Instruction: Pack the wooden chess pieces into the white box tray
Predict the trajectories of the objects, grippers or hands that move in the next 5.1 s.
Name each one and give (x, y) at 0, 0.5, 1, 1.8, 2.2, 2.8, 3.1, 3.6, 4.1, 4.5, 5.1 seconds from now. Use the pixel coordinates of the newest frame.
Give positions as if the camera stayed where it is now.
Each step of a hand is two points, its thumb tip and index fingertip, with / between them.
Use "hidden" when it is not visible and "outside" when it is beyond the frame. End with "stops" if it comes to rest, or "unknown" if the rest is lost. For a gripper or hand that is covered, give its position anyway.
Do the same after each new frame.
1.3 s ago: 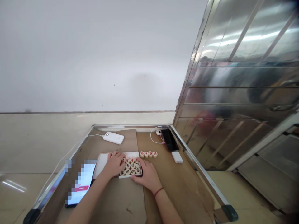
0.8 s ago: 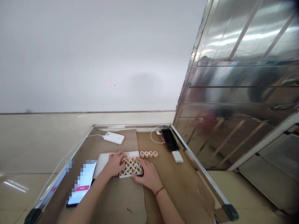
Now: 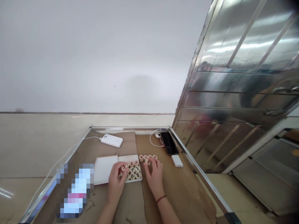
round wooden chess piece, red character: (148, 162) (142, 164) (142, 164) hidden hidden hidden hidden hidden hidden hidden hidden
round wooden chess piece, red character: (124, 167) (127, 168) (137, 171) (143, 164) stops
round wooden chess piece, red character: hidden hidden hidden hidden hidden hidden hidden (136, 173) (149, 166) (147, 164) hidden
round wooden chess piece, red character: hidden hidden hidden hidden hidden hidden hidden (133, 175) (128, 168) (129, 171) (140, 168)
left hand: (127, 168)/(126, 164) (129, 170)/(128, 165) (133, 175)/(136, 168) (136, 175)/(136, 170) (130, 169)/(133, 166) (127, 163)/(126, 164) (128, 162)/(127, 159) (135, 175)/(136, 171) (128, 173)/(129, 168) (131, 173)/(131, 165) (133, 175)/(136, 167)
right hand: (146, 164)/(146, 160) (145, 166)/(143, 166) (138, 172)/(137, 170) (144, 167)/(143, 165) (144, 167)/(143, 162) (132, 181)/(137, 164) (133, 179)/(137, 164) (135, 177)/(133, 169) (150, 167)/(149, 165) (148, 166)/(147, 166) (143, 170)/(142, 165)

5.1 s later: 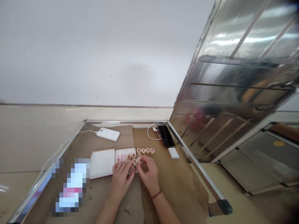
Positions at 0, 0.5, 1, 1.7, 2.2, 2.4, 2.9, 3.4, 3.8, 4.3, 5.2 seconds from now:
round wooden chess piece, red character: (137, 161) (145, 157) stops
round wooden chess piece, red character: hidden hidden hidden hidden hidden hidden (141, 158) (150, 157) (149, 158) (149, 158) hidden
round wooden chess piece, red character: hidden hidden hidden hidden hidden hidden (130, 164) (128, 165) (133, 167) (154, 157) (150, 155)
left hand: (131, 169)/(134, 161) (130, 167)/(133, 165) (130, 167)/(133, 166) (128, 158)/(128, 154) (130, 156)/(129, 157) (131, 155)/(130, 154) (130, 166)/(131, 161) (130, 167)/(130, 160) (131, 169)/(134, 159) (132, 167)/(134, 161) (130, 167)/(134, 165)
right hand: (141, 163)/(140, 159) (145, 159)/(145, 157) (146, 159)/(145, 157) (135, 168)/(137, 160) (133, 171)/(134, 160) (134, 169)/(136, 159) (143, 162)/(142, 154) (150, 158)/(149, 159) (134, 170)/(134, 164) (152, 157)/(153, 154) (150, 159)/(150, 157)

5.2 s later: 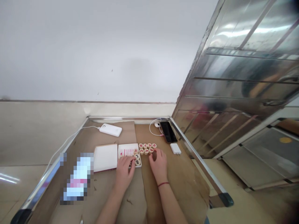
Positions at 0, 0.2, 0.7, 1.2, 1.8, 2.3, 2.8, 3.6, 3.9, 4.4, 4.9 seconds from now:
round wooden chess piece, red character: (136, 151) (136, 151) (139, 153) (142, 155) (156, 152) (155, 152) (155, 152) hidden hidden hidden hidden
round wooden chess piece, red character: hidden hidden hidden (139, 157) (133, 157) (136, 161) (159, 151) (156, 151) stops
left hand: (133, 161)/(136, 159) (131, 154)/(133, 151) (136, 150)/(135, 152) (140, 158)/(141, 155) (134, 160)/(134, 154) (133, 162)/(138, 158) (139, 162)/(138, 160) (138, 161)/(138, 163) (128, 158)/(129, 156) (121, 156)/(122, 156) (122, 158)/(123, 156)
right hand: (152, 154)/(152, 152) (141, 160)/(144, 154) (135, 168)/(138, 153) (143, 159)/(143, 152) (157, 154)/(156, 154) (137, 164)/(136, 159) (158, 152)/(159, 148) (157, 154)/(157, 153) (153, 156)/(153, 155) (134, 167)/(138, 154) (134, 167)/(138, 157)

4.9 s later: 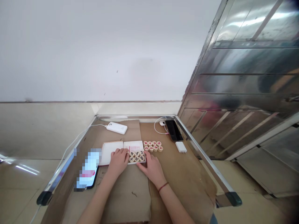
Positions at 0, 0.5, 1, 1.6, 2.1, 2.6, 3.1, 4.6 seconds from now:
round wooden chess piece, black character: hidden hidden (128, 154) (127, 153) (125, 148) (129, 152) (138, 158) (148, 155)
left hand: (127, 153)/(129, 152) (127, 155)/(129, 152) (127, 154)/(130, 151) (128, 153)/(130, 148) (126, 150)/(126, 146) (129, 155)/(131, 150) (137, 161)/(139, 154) (134, 157)/(135, 154)
right hand: (139, 162)/(143, 154) (139, 162)/(143, 153) (139, 162)/(141, 153) (139, 162)/(141, 153) (134, 166)/(132, 150) (134, 165)/(132, 152) (138, 161)/(137, 155) (151, 155)/(152, 153)

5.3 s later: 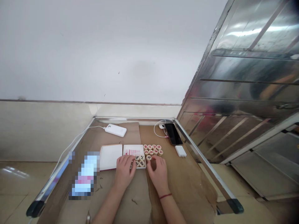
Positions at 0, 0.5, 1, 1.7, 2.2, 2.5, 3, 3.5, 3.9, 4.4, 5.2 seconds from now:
round wooden chess piece, black character: hidden hidden hidden (147, 162) (154, 159) (153, 160) (153, 160) hidden hidden hidden hidden
round wooden chess piece, black character: hidden hidden hidden (142, 160) (135, 158) (141, 165) (156, 159) (153, 158) stops
left hand: (134, 161)/(136, 158) (134, 156)/(133, 157) (132, 157)/(134, 155) (140, 163)/(142, 158) (136, 160)/(136, 155) (140, 166)/(143, 161) (140, 165)/(143, 160) (139, 164)/(143, 161) (132, 157)/(134, 154) (136, 156)/(137, 158) (140, 155)/(144, 154)
right hand: (149, 162)/(150, 159) (142, 167)/(143, 159) (142, 168)/(143, 160) (148, 164)/(148, 160) (154, 161)/(155, 157) (143, 169)/(142, 162) (156, 160)/(158, 156) (155, 160)/(155, 159) (153, 163)/(153, 160) (141, 169)/(141, 158) (143, 168)/(144, 157)

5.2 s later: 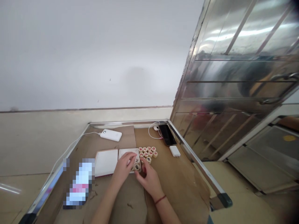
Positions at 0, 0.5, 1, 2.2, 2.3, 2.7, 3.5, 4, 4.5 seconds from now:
round wooden chess piece, black character: hidden (129, 162) (130, 161) (154, 160) stops
round wooden chess piece, black character: hidden (137, 161) (137, 161) (137, 161) (137, 161) (137, 161) (144, 161) (148, 162) (157, 161)
left hand: (135, 158)/(138, 157) (131, 164)/(131, 158) (131, 164)/(131, 157) (132, 166)/(135, 163) (133, 166)/(136, 164) (132, 164)/(134, 161) (137, 160)/(137, 160) (138, 168)/(139, 164) (136, 167)/(135, 161)
right hand: (138, 171)/(139, 160) (151, 163)/(152, 157) (154, 162)/(153, 162) (155, 162)/(154, 160) (155, 162)/(155, 161) (153, 163)/(153, 162) (140, 171)/(139, 161) (149, 166)/(148, 160) (159, 164)/(158, 160)

